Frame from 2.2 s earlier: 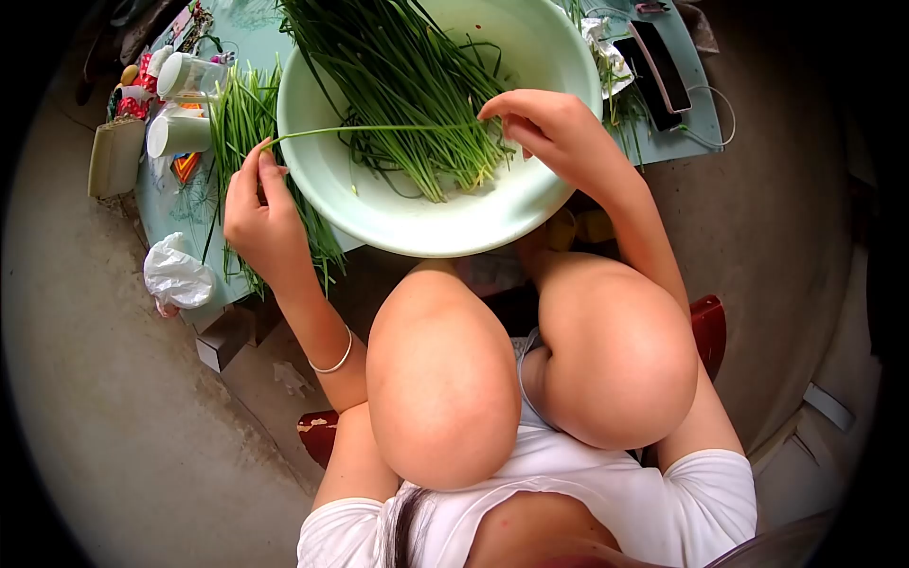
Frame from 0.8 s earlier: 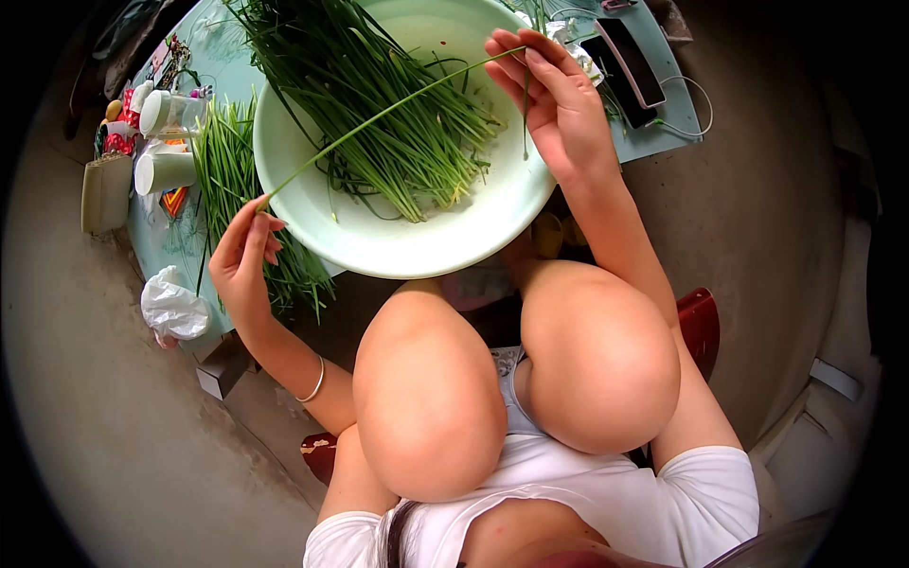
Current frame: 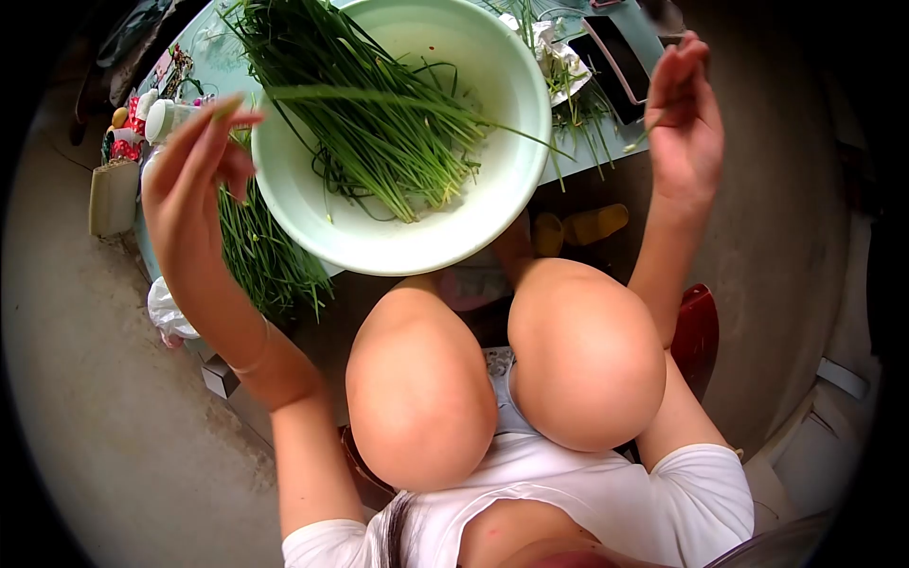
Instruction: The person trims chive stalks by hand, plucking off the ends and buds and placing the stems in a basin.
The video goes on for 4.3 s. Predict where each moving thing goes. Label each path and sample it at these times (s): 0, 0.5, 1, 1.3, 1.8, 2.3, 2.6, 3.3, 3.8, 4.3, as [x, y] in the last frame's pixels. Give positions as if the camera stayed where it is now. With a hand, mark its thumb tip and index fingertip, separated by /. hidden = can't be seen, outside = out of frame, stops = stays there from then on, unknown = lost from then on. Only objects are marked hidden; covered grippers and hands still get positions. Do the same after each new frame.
thin green chive stalk with flower bud: [398, 101] [437, 75] [480, 52] [303, 79] [287, 90] [370, 124] [376, 129] [339, 151] [354, 160] [356, 155]

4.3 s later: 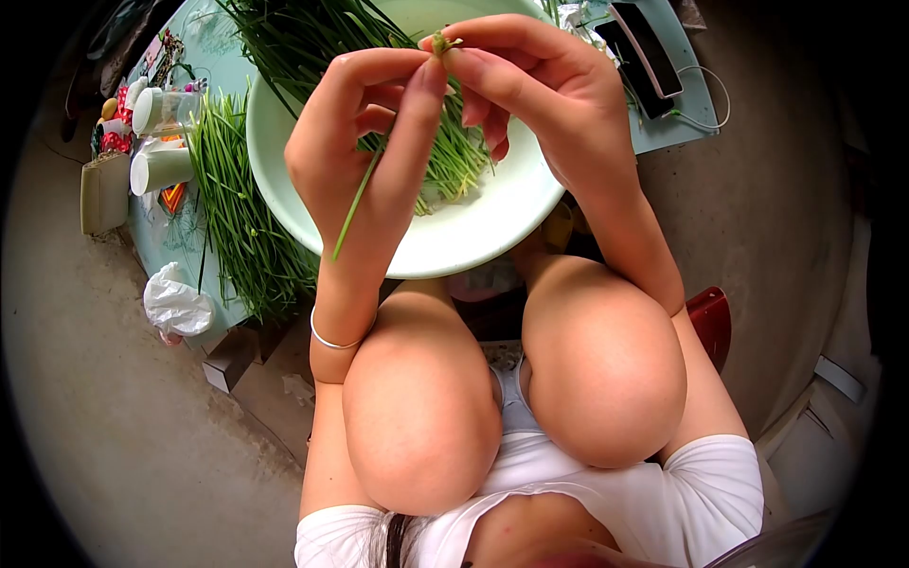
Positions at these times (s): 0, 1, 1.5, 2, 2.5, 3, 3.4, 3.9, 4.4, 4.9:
thin green chive stalk with flower bud: [376, 156] [403, 150] [383, 144] [372, 139] [372, 139] [360, 133] [357, 134] [372, 138] [357, 131] [357, 132]
left hand: [439, 75]/[428, 64] [435, 66]/[428, 57] [449, 75]/[440, 61] [440, 71]/[440, 62] [444, 72]/[457, 61] [425, 65]/[459, 60] [419, 62]/[460, 62] [448, 67]/[466, 65] [423, 61]/[467, 68] [427, 62]/[464, 75]
right hand: [468, 55]/[436, 41] [475, 57]/[453, 41] [483, 57]/[463, 40] [478, 62]/[457, 43] [488, 59]/[472, 48] [494, 58]/[474, 48] [490, 58]/[470, 45] [492, 59]/[477, 45] [500, 54]/[486, 40] outside/[598, 24]

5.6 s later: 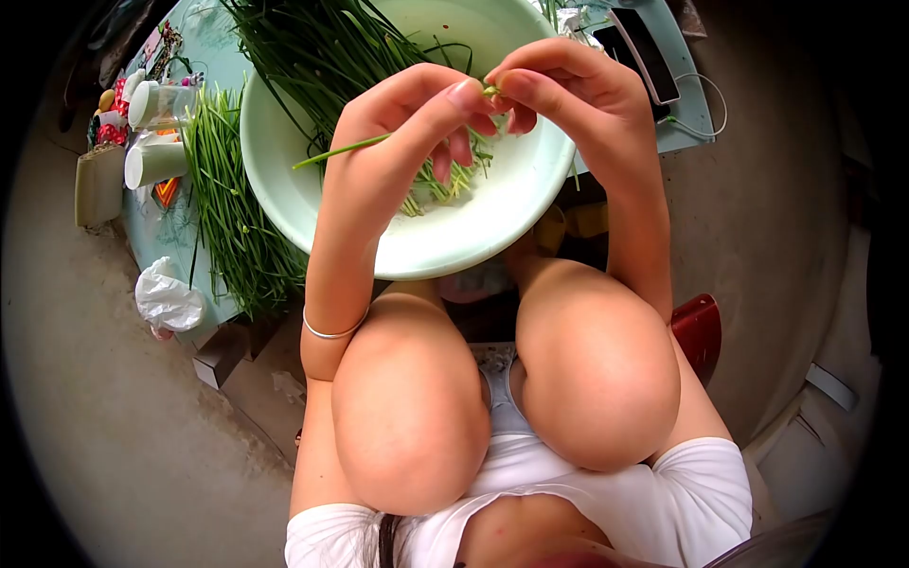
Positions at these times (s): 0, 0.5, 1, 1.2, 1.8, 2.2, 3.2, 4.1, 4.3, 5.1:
thin green chive stalk with flower bud: [381, 138] [380, 136] [379, 137] [379, 136] [389, 129] [369, 49] [491, 100] hidden hidden hidden
left hand: [468, 88]/[485, 98] [462, 88]/[481, 106] [457, 88]/[477, 105] [454, 82]/[474, 103] [454, 88]/[475, 95] [383, 67]/[409, 54] [471, 122]/[473, 110] [169, 196]/[179, 182] [172, 204]/[157, 197] [326, 152]/[343, 173]
right hand: [519, 76]/[500, 68] [519, 65]/[498, 82] [547, 51]/[524, 53] [577, 43]/[565, 35] [504, 99]/[486, 80] [501, 94]/[487, 83] [536, 63]/[521, 44] [556, 48]/[554, 42] [576, 39]/[573, 49] [460, 174]/[477, 168]

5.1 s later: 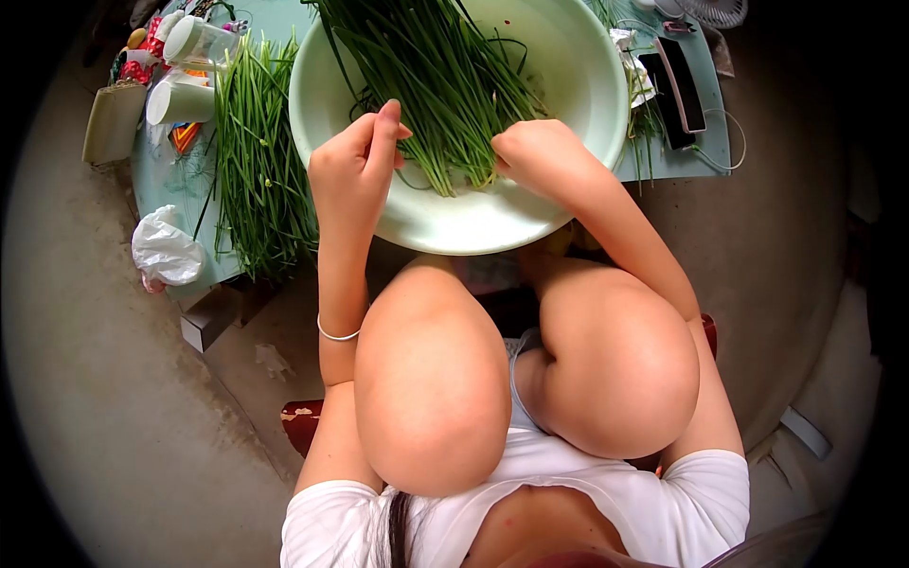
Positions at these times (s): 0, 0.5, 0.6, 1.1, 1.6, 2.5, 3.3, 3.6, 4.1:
leafy chive stalk with pale stem end: hidden hidden [489, 108] [515, 55] [705, 44] outside [497, 114] [504, 104] [493, 102]
left hand: [395, 107]/[401, 135] [401, 110]/[405, 132] [401, 111]/[404, 131] [408, 102]/[412, 96] [702, 64]/[687, 32] outside [517, 103]/[524, 103] [517, 102]/[527, 108] [517, 103]/[510, 96]
right hand: [504, 161]/[521, 159] [507, 150]/[518, 144] [508, 149]/[518, 144] [587, 90]/[576, 77] [827, 132]/[806, 73] [694, 76]/[690, 80] [546, 75]/[533, 84] [578, 55]/[543, 75] [571, 61]/[548, 62]

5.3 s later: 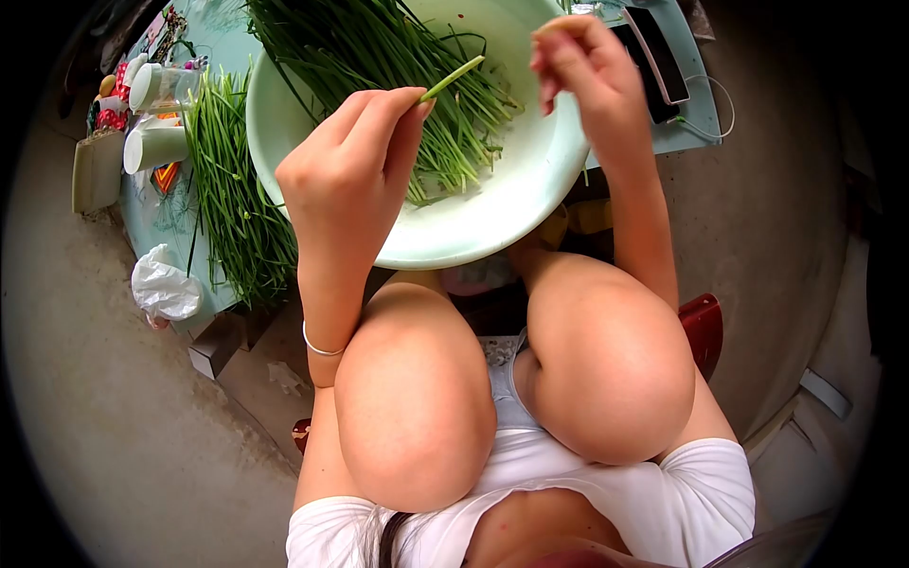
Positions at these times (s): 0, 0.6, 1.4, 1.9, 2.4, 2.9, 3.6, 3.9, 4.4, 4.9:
leafy chive stalk with pale stem end: [418, 104] [435, 104] [430, 105] [428, 107] [437, 108] [443, 107] stops
left hand: [418, 108]/[409, 105] [426, 110]/[428, 96] [430, 111]/[422, 105] [441, 108]/[428, 103] [449, 110]/[441, 106] [452, 109]/[444, 103] [451, 111]/[444, 104] [451, 112]/[444, 105] [453, 112]/[445, 105] [454, 111]/[455, 108]
right hand: [560, 32]/[542, 39] [469, 82]/[462, 100] [556, 35]/[539, 74] [598, 15]/[549, 36] [624, 34]/[614, 57] [653, 37]/[638, 57] [581, 14]/[590, 24] [588, 7]/[595, 18] [593, 16]/[590, 32] [647, 5]/[625, 10]

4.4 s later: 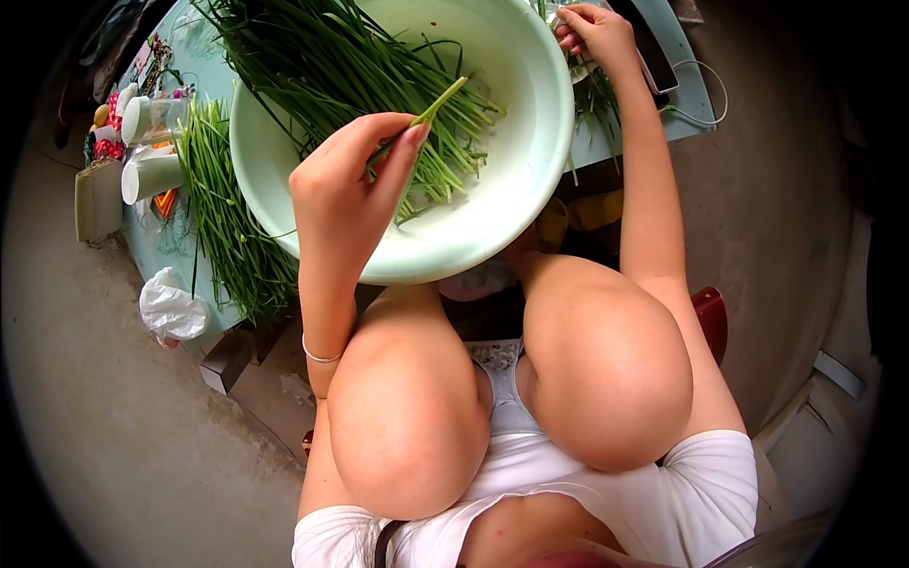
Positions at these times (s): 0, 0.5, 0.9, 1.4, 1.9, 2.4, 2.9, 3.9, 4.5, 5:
leafy chive stalk with pale stem end: [406, 129] [411, 125] [425, 133] [423, 137] [422, 134] [427, 131] [394, 123] [313, 54] [310, 114] [301, 109]
left hand: [416, 130]/[408, 124] [417, 129]/[419, 125] [427, 137]/[442, 140] [422, 135]/[442, 151] [421, 133]/[441, 144] [431, 137]/[444, 136] [398, 128]/[417, 128] unknown
right hand: [567, 9]/[566, 26] outside [453, 96]/[445, 94] [504, 43]/[481, 55] [596, 0]/[590, 9] [507, 56]/[482, 42] [641, 22]/[604, 57] [356, 56]/[311, 73] [439, 65]/[401, 73] [462, 99]/[442, 99]

